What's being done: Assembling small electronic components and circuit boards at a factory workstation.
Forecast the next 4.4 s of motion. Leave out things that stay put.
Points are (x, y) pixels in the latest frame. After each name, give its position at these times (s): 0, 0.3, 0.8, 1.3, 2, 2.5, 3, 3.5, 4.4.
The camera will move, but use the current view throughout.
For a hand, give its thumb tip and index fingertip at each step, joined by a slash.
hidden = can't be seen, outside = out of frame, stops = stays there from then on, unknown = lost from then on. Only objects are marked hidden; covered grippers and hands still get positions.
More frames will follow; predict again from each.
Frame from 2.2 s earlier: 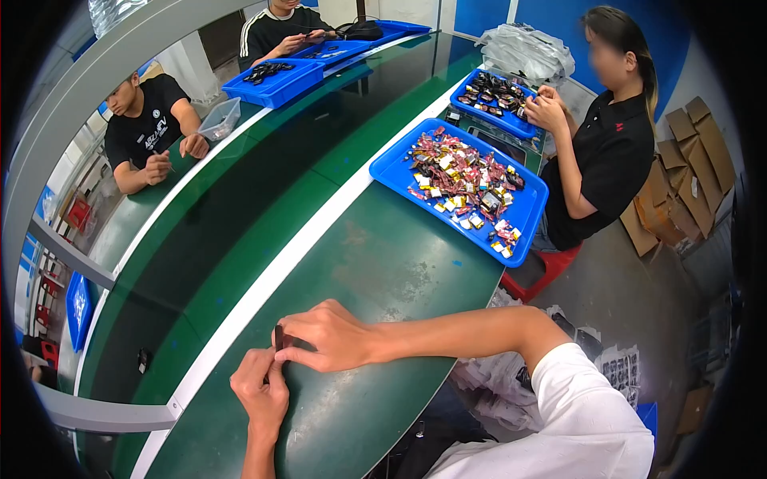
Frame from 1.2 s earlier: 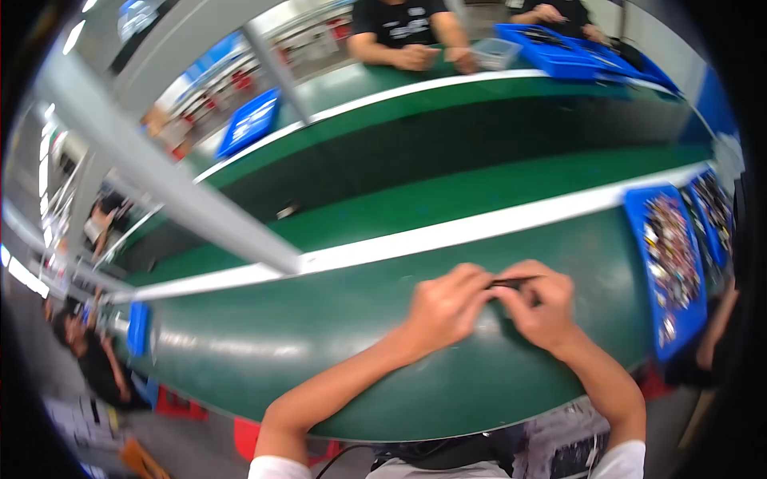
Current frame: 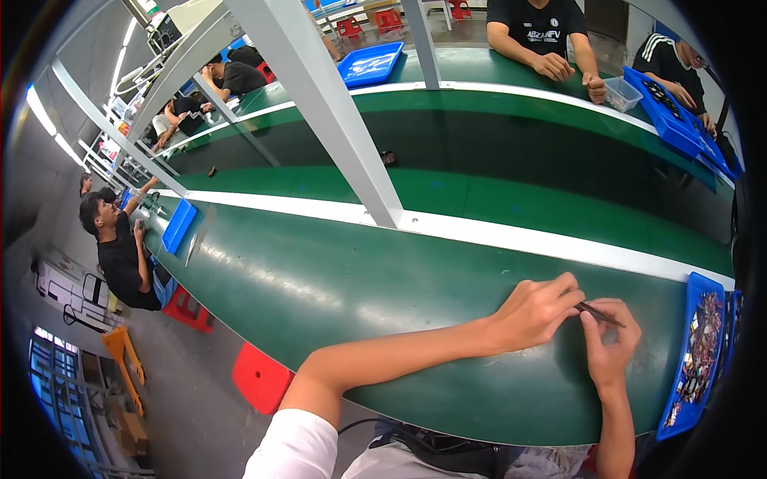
black tweezers: (599, 314) (598, 315) (594, 312) (602, 306) (598, 300) (599, 300) stops
left hand: (573, 309)/(576, 301) (570, 309)/(576, 300) (567, 305)/(575, 289) (556, 287)/(566, 271) (553, 292)/(561, 280) (552, 293)/(562, 280) (552, 297)/(564, 279) stops
right hand: (587, 312)/(594, 308) (587, 312)/(592, 308) (587, 311)/(593, 306) (590, 305)/(595, 299) (591, 301)/(594, 298) stops

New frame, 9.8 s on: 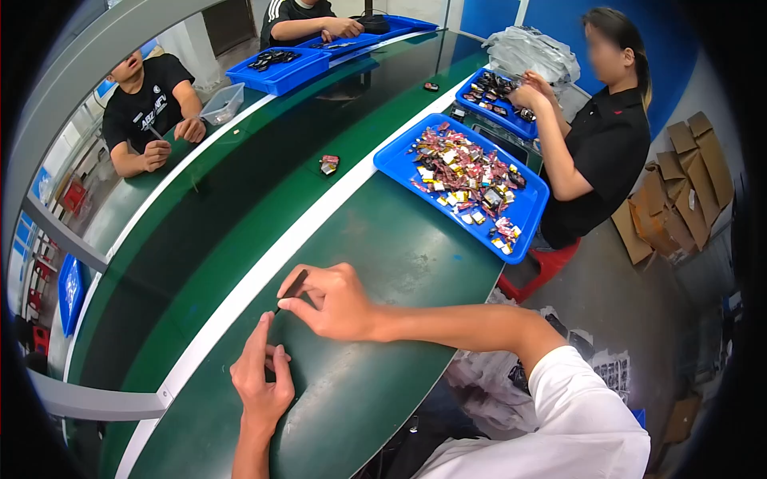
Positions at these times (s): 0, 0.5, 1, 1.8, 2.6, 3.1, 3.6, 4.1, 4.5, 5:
black tweezers: (294, 287) (294, 289) (284, 305) (282, 300) (293, 291) (301, 276) (298, 308) stops
black watch case with red circuit board and battery: (328, 165) (328, 165) (328, 165) (315, 166) (207, 312) (228, 354) (228, 353) (231, 351) stops
left hand: (274, 349)/(265, 314) (274, 348)/(263, 313) (227, 316)/(223, 300) (305, 183)/(310, 177) (228, 286)/(231, 284) (259, 332)/(259, 318) (260, 331)/(261, 315) (263, 335)/(263, 317) (264, 334)/(264, 318) (263, 334)/(267, 323)
right hand: (284, 301)/(286, 292) (286, 301)/(287, 293) (279, 319)/(278, 304) (280, 318)/(282, 306) (285, 306)/(283, 296) (297, 285)/(296, 275) (295, 319)/(289, 306) stops

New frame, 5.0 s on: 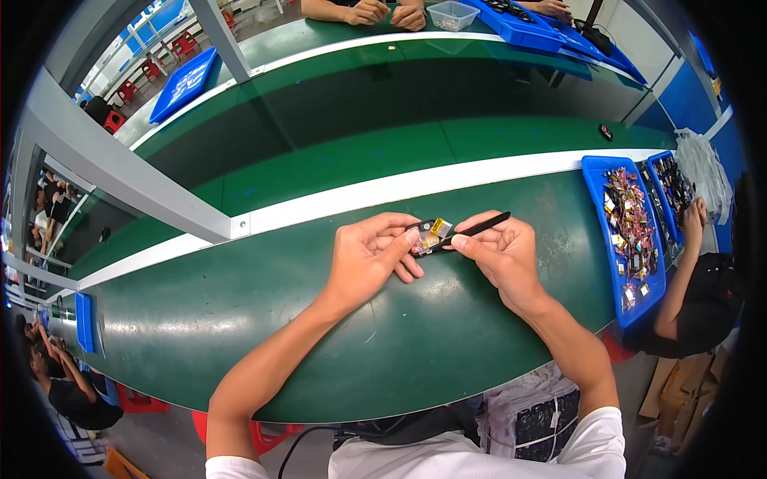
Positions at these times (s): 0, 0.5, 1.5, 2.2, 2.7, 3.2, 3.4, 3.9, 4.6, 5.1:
black tweezers: (469, 232) (469, 237) (470, 232) (479, 239) (477, 248) (476, 254) (475, 254) (474, 252) (475, 248) (479, 245)
right hand: (460, 240)/(459, 228) (458, 242)/(463, 229) (461, 239)/(462, 227) (462, 246)/(467, 232) (460, 250)/(466, 238) (456, 255)/(462, 244) (456, 255)/(462, 244) (456, 253)/(461, 243) (457, 251)/(461, 236) (460, 249)/(464, 236)

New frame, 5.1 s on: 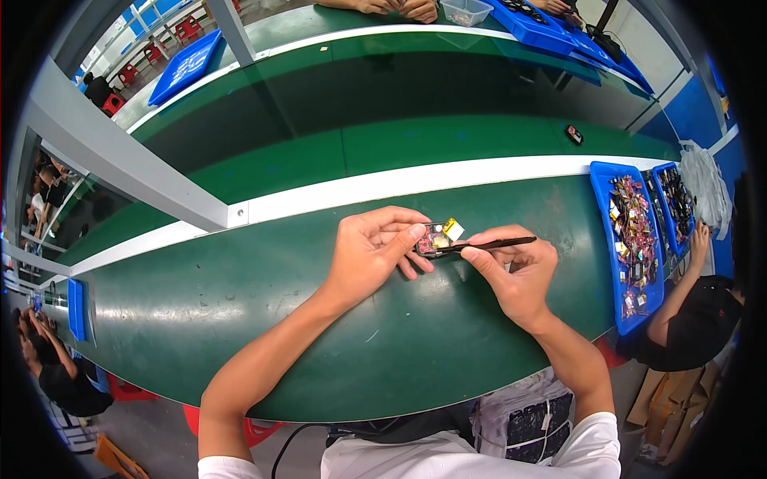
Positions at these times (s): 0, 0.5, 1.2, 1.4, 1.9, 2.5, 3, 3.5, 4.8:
black tweezers: (487, 245) (484, 254) (487, 255) (488, 257) (494, 263) (492, 276) (504, 258) (515, 257) (513, 254)
right hand: (467, 249)/(472, 235) (464, 253)/(470, 242) (466, 254)/(472, 244) (466, 256)/(470, 247) (471, 263)/(474, 257) (470, 272)/(474, 268) (479, 262)/(485, 256) (484, 266)/(493, 255) (487, 267)/(497, 251)

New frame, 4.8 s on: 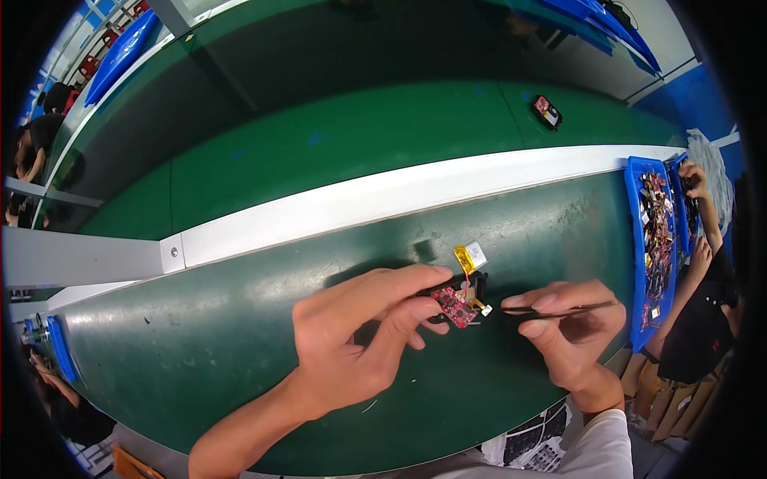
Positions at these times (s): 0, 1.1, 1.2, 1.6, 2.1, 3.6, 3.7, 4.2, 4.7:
black tweezers: (558, 313) (542, 300) (542, 298) (540, 304) (538, 303) (537, 281) (551, 267) (584, 298) (586, 305)
black watch case with red circuit board and battery: (458, 299) (460, 308) (461, 308) (463, 313) (469, 317) (442, 281) (439, 279) (437, 272) (435, 275)
left hand: (425, 296)/(442, 269) (435, 300)/(447, 276) (436, 301)/(448, 277) (440, 304)/(453, 281) (444, 306)/(461, 289) (418, 276)/(429, 251) (410, 273)/(424, 249) (410, 267)/(424, 241) (407, 270)/(419, 246)
right hand: (521, 326)/(537, 306) (502, 313)/(513, 294) (504, 310)/(514, 292) (497, 317)/(507, 301) (497, 317)/(505, 305) (535, 279)/(532, 268) (553, 264)/(545, 258) (565, 302)/(591, 291) (557, 297)/(595, 303)

